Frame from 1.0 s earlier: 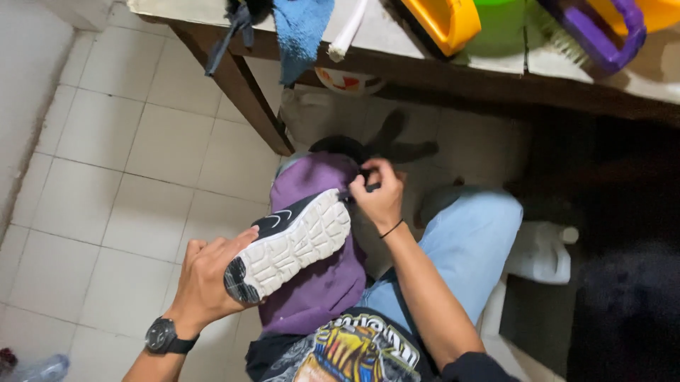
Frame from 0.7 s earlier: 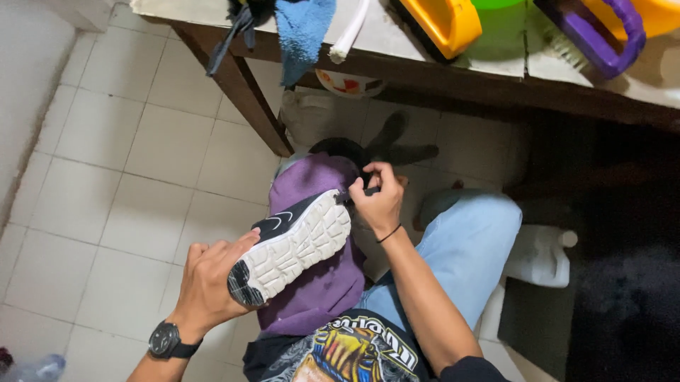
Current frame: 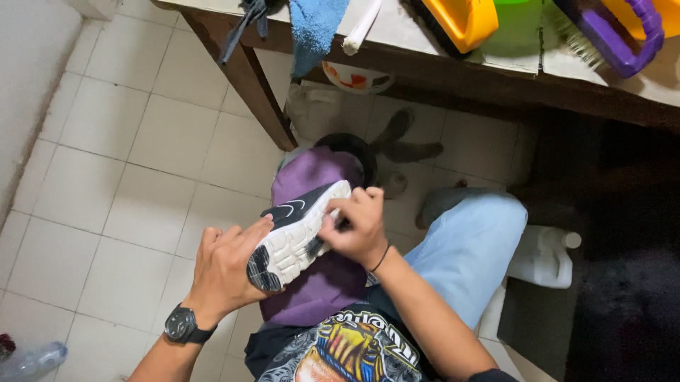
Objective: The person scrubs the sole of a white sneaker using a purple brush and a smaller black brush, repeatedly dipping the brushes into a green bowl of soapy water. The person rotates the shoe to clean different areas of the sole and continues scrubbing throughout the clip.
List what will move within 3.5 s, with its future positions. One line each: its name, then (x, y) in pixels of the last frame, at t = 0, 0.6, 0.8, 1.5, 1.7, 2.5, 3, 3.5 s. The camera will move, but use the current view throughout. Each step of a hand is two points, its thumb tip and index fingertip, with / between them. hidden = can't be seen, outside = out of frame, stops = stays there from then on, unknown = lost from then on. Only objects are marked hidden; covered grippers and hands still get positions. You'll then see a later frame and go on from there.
black sneaker with white sole: (296, 237) (304, 229) (305, 232) (297, 230) (284, 228) (298, 236) (308, 237) (309, 238)
small black brush: (327, 236) (342, 219) (337, 233) (372, 204) (362, 208) (363, 192) stops
left hand: (295, 279)/(273, 225) (297, 274)/(273, 226) (298, 272)/(273, 226) (283, 279)/(264, 221) (264, 276)/(250, 217) (275, 275)/(265, 218) (290, 279)/(274, 225) (287, 280)/(275, 226)
right hand: (334, 208)/(335, 204) (350, 210)/(350, 204) (351, 212)/(350, 200) (378, 193)/(383, 186) (358, 197)/(362, 191) (371, 180)/(372, 176) (375, 180)/(376, 175) (373, 185)/(374, 182)

